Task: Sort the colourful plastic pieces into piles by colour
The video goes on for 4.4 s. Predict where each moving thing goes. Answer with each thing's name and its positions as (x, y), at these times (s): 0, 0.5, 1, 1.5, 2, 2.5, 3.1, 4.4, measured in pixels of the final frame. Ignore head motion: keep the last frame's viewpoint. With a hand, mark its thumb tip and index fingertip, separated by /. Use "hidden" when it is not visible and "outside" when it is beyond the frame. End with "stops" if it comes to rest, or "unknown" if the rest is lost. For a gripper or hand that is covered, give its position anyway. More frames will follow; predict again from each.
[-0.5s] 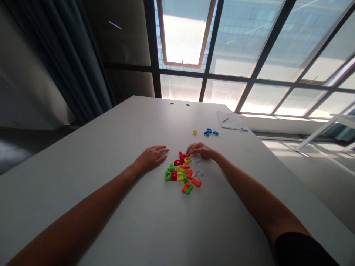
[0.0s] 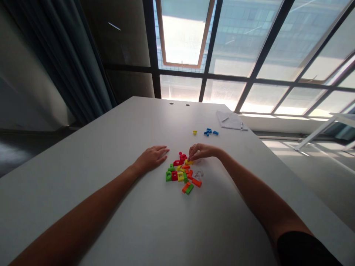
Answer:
yellow plastic piece: (188, 162) (190, 159) (195, 141) (192, 135) stops
small red plastic piece: (181, 154) (181, 154) (181, 154) (181, 154) (181, 154) (180, 146) (179, 140) (170, 128)
left hand: (167, 156)/(169, 151) (167, 156)/(169, 151) (167, 156)/(169, 151) (167, 156)/(169, 151) (167, 156)/(169, 151) (167, 156)/(169, 151) (178, 147)/(181, 140) (174, 157)/(183, 156)
right hand: (191, 161)/(189, 161) (192, 161)/(190, 158) (198, 143)/(196, 141) (194, 146)/(192, 140) (186, 152)/(183, 152) (186, 149)/(181, 141) (191, 147)/(187, 147) (196, 158)/(192, 162)

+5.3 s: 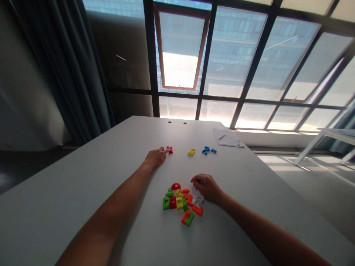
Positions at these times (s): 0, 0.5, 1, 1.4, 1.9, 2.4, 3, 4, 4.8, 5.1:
orange T-shaped plastic piece: (185, 191) (185, 191) (185, 191) (184, 187) (184, 177) (183, 174) (183, 174) (171, 165) (180, 170) (181, 170)
orange plastic piece: (189, 199) (189, 199) (189, 199) (189, 199) (189, 199) (189, 199) (189, 199) (190, 199) (196, 166) (194, 165)
left hand: (165, 155)/(171, 151) (166, 162)/(168, 164) (171, 177)/(173, 177) (171, 178)/(175, 178) (171, 180)/(180, 175) (173, 178)/(178, 166) (171, 178)/(181, 172) (169, 174)/(169, 163) (170, 176)/(176, 168) (170, 176)/(177, 169)
right hand: (194, 183)/(189, 184) (194, 184)/(190, 185) (197, 184)/(190, 186) (193, 188)/(185, 188) (192, 184)/(184, 180) (188, 187)/(183, 175) (194, 175)/(188, 177) (192, 196)/(190, 198) (196, 169)/(196, 166) (195, 170)/(193, 165)

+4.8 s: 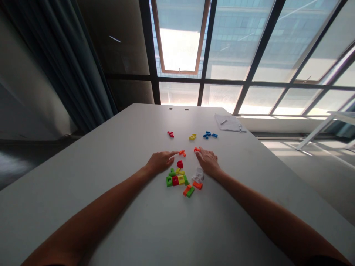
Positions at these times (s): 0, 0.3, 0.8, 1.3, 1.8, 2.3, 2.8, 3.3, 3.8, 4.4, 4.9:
orange T-shaped plastic piece: (182, 153) (183, 153) (190, 150) (193, 148) stops
orange plastic bar: (197, 185) (197, 185) (197, 185) (197, 185) (197, 185) (197, 185) (195, 181) (196, 156) (193, 154) stops
small white plastic piece: (199, 171) (199, 171) (199, 171) (199, 171) hidden hidden hidden hidden hidden (212, 155) (217, 150)
right hand: (197, 152)/(197, 150) (196, 153)/(195, 149) (190, 159)/(188, 153) (196, 159)/(190, 161) (195, 159)/(193, 166) (194, 170)/(197, 179) (195, 173)/(195, 184) (202, 157)/(195, 154) (200, 158)/(195, 155) (213, 150)/(208, 155) (218, 147)/(214, 149)

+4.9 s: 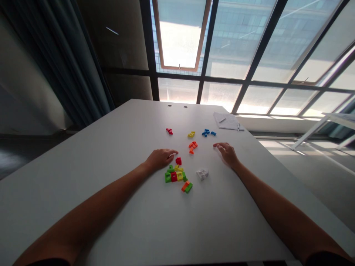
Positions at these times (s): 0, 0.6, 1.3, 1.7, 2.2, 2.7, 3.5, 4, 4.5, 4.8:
white plastic piece: (205, 173) (209, 168) (221, 149) (219, 149) stops
white plastic piece: (200, 174) (200, 174) (200, 174) (200, 174) (200, 174) (203, 170) (224, 146) (220, 147) stops
left hand: (173, 156)/(177, 154) (152, 144)/(150, 147) (154, 145)/(151, 148) (153, 145)/(151, 148) (154, 145)/(151, 148) (153, 145)/(151, 148) (153, 146)/(151, 148) (154, 145)/(151, 149) (155, 147)/(153, 151) (168, 158)/(171, 156)
right hand: (216, 144)/(212, 147) (208, 169)/(212, 167) (219, 147)/(220, 149) (221, 150)/(220, 145) (215, 150)/(214, 149) (202, 172)/(200, 169) (224, 147)/(223, 145) (221, 146)/(221, 144) (198, 158)/(194, 158) (194, 164)/(190, 166)

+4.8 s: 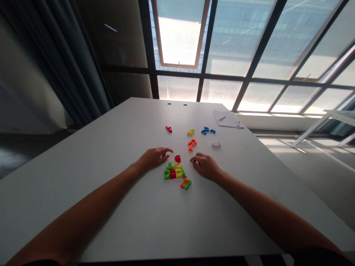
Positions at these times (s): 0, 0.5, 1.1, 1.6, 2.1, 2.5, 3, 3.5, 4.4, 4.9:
rounded red plastic piece: (177, 159) (166, 139) (163, 134) (166, 131) stops
small green plastic piece: (170, 166) (170, 166) (170, 166) (170, 166) (170, 166) (167, 147) stops
yellow plastic piece: (178, 166) (178, 166) (178, 166) (178, 166) (178, 166) (178, 165) (179, 160) (183, 139) (188, 133) (188, 133)
left hand: (167, 156)/(171, 154) (164, 148)/(165, 136) (166, 143)/(163, 141) (166, 145)/(167, 141) (165, 160)/(171, 165) (163, 152)/(166, 146) (164, 153)/(166, 143) (164, 154)/(166, 147) (167, 160)/(173, 165) (168, 165)/(175, 173)
right hand: (193, 162)/(190, 163) (193, 162)/(190, 164) (191, 171)/(186, 174) (191, 171)/(187, 173) (189, 171)/(181, 169) (188, 169)/(180, 165) (187, 167)/(182, 160) (186, 140)/(187, 143) (188, 172)/(179, 174) (189, 170)/(184, 173)

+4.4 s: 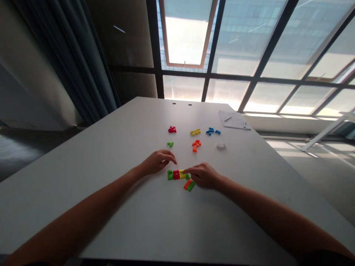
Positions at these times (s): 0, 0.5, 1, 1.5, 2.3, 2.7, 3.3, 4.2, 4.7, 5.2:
small green plastic piece: (170, 145) (170, 145) (170, 145) (168, 147) (164, 149) stops
square red plastic piece: (176, 174) (176, 175) (182, 155) (181, 135) (178, 130) stops
square yellow plastic piece: (182, 174) (186, 170) (183, 172) (183, 172) (183, 172) (182, 165) (178, 163) (180, 146) (193, 134) (190, 135)
left hand: (170, 160)/(176, 165) (172, 165)/(178, 173) (177, 158)/(182, 154) (183, 139)/(181, 137) (163, 149)/(167, 147) (164, 153)/(171, 147) (153, 152)/(155, 152) (154, 153)/(155, 153) stops
right hand: (191, 173)/(183, 175) (192, 171)/(187, 174) (192, 171)/(186, 173) (192, 172)/(186, 174) (195, 169)/(187, 170) (192, 169)/(184, 168) (186, 163)/(177, 159) (189, 147)/(181, 145) (197, 136)/(192, 134) (202, 164)/(191, 166)

